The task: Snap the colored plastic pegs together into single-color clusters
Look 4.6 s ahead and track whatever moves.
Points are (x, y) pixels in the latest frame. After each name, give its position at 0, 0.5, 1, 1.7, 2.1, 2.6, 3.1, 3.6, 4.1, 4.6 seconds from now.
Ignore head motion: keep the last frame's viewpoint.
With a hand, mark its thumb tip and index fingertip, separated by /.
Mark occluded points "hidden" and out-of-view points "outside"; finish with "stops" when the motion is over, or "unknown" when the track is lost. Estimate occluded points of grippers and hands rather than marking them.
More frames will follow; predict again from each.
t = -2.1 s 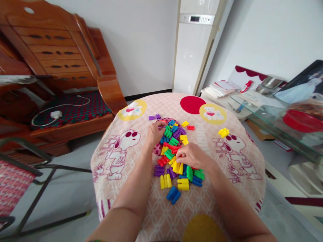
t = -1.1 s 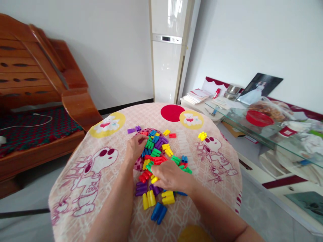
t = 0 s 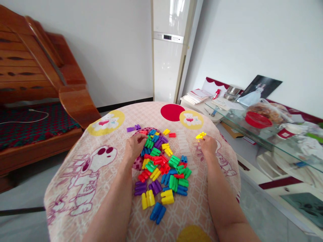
yellow plastic peg block: (148, 199) (148, 199) (145, 182) (205, 138) (205, 138) (204, 139) hidden hidden hidden hidden
yellow plastic peg block: (155, 174) (155, 174) (155, 174) (155, 174) (155, 174) (155, 174) (155, 174) (153, 177) (182, 137) (207, 139)
left hand: (145, 139)/(147, 138) (145, 140)/(148, 139) (145, 140)/(147, 139) (145, 140)/(147, 139) (144, 140)/(146, 138) (139, 137)/(142, 136) stops
right hand: (201, 140)/(202, 140) (164, 169)/(164, 169) (150, 181)/(153, 179) (210, 135)/(210, 139) (213, 135)/(210, 135) (166, 155)/(163, 151) (156, 162)/(153, 164) (154, 181)/(154, 176) (182, 140)/(183, 138) (207, 139)/(209, 140)

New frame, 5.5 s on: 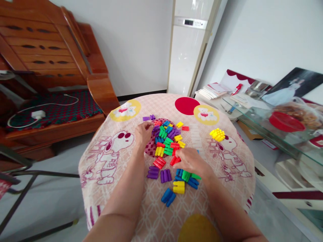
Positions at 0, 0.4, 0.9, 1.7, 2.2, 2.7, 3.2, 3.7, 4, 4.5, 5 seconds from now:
yellow plastic peg block: (171, 125) (171, 125) (166, 126) (211, 127) hidden hidden hidden hidden hidden hidden hidden
yellow plastic peg block: (180, 124) (180, 124) (180, 124) (180, 124) (180, 124) (177, 123) (202, 125) (208, 130) hidden hidden hidden
yellow plastic peg block: (182, 144) (182, 144) (182, 144) (182, 144) (182, 144) (182, 144) (182, 144) (182, 144) (180, 142) (198, 134) (211, 135)
left hand: (152, 126)/(155, 126) (148, 126)/(151, 123) stops
right hand: (175, 166)/(178, 164) (175, 140)/(173, 142) (168, 127)/(165, 123) (216, 125)/(211, 124) (207, 123)/(202, 123) (178, 124)/(178, 123) (204, 124)/(202, 124) (210, 129)/(208, 128) (181, 143)/(184, 146) (202, 136)/(198, 134) (215, 133)/(212, 133)

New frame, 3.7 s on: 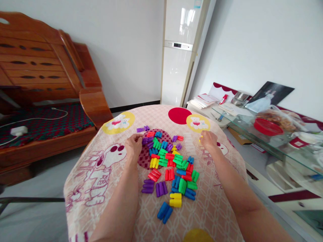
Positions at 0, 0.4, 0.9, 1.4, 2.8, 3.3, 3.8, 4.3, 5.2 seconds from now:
yellow plastic peg block: (176, 153) (175, 152) (191, 143) (204, 143) hidden hidden hidden hidden hidden
yellow plastic peg block: (174, 149) (174, 149) (174, 149) (174, 149) (208, 144) hidden hidden hidden hidden
yellow plastic peg block: (154, 163) (154, 163) (154, 163) (154, 163) (154, 163) (154, 163) (174, 149) (191, 137) (209, 137)
right hand: (202, 137)/(201, 136) (176, 152)/(179, 156) (195, 145)/(192, 142) (208, 141)/(205, 141) (212, 146)/(207, 144) (194, 149)/(191, 151) (150, 167)/(152, 168) (196, 137)/(191, 135) (213, 133)/(209, 131)

